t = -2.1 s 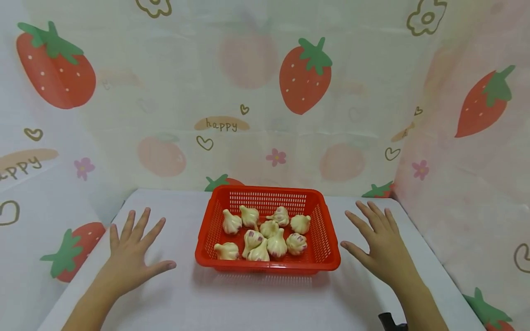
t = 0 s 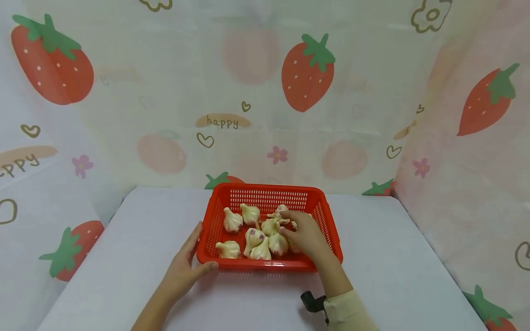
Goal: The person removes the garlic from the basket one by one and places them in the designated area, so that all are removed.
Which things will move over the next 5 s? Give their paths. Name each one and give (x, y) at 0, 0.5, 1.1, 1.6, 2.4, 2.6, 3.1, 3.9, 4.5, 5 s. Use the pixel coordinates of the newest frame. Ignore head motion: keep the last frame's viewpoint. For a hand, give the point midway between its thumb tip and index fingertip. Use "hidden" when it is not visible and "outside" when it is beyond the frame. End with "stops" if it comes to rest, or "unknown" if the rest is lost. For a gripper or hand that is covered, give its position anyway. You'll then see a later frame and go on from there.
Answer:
white garlic bulb: (278, 244) (278, 244) (278, 245) (277, 237) (289, 231) (298, 229) (314, 229) (348, 212) (346, 220) (344, 229)
right hand: (276, 218) (276, 224) (275, 226) (276, 221) (291, 220) (300, 220) (316, 220) (349, 206) (345, 213) (343, 219)

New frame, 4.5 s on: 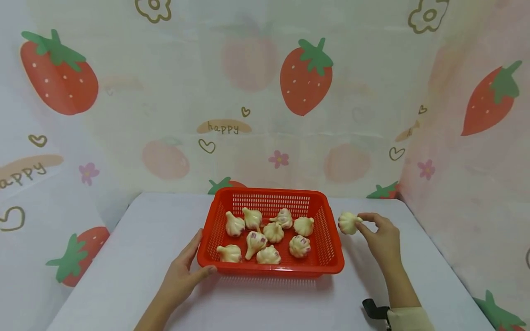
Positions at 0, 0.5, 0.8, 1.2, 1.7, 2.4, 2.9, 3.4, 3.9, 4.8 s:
right hand: (347, 216) (346, 222) (346, 223) (348, 223) (344, 224) (347, 223) (350, 220) (354, 212) (339, 211) (268, 216)

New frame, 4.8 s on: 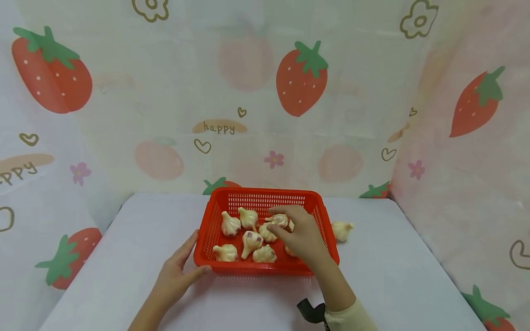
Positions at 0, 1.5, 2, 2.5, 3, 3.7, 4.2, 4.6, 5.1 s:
white garlic bulb: (227, 253) (227, 253) (227, 253) (222, 253) (222, 249) (244, 239) (269, 235) (289, 232) (314, 228)
right hand: (265, 216) (214, 237) (213, 243) (214, 244) (215, 236) (244, 227) (268, 224) (288, 224) (311, 219)

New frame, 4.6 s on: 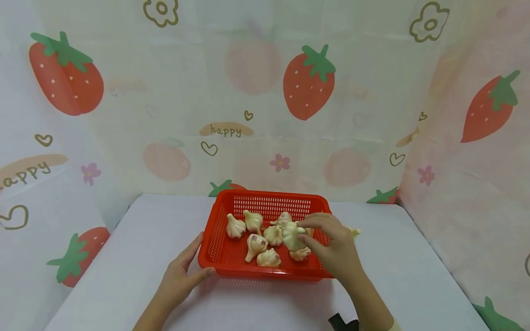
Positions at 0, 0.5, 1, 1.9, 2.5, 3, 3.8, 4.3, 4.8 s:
white garlic bulb: (294, 236) (319, 233) (339, 227) (370, 220) (376, 225) (371, 230) (366, 235) stops
right hand: (293, 227) (317, 224) (336, 217) (366, 211) (373, 214) (368, 220) (364, 226) stops

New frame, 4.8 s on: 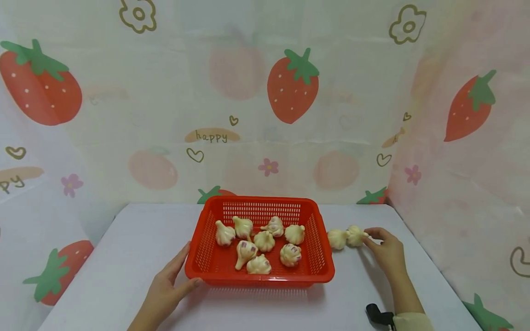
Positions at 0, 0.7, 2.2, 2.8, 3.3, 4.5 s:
right hand: (354, 229) (359, 227) (353, 228) (350, 228) (356, 219) (333, 212)

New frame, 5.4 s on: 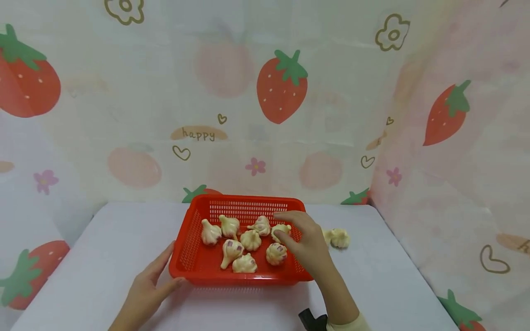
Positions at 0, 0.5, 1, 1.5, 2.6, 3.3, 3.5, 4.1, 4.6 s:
white garlic bulb: (250, 240) (250, 240) (250, 240) (250, 240) (248, 240) (248, 236) (247, 237) (265, 237) (277, 238)
right hand: (271, 220) (255, 218) (248, 218) (248, 225) (249, 228) (249, 224) (249, 225) (268, 230) (281, 229)

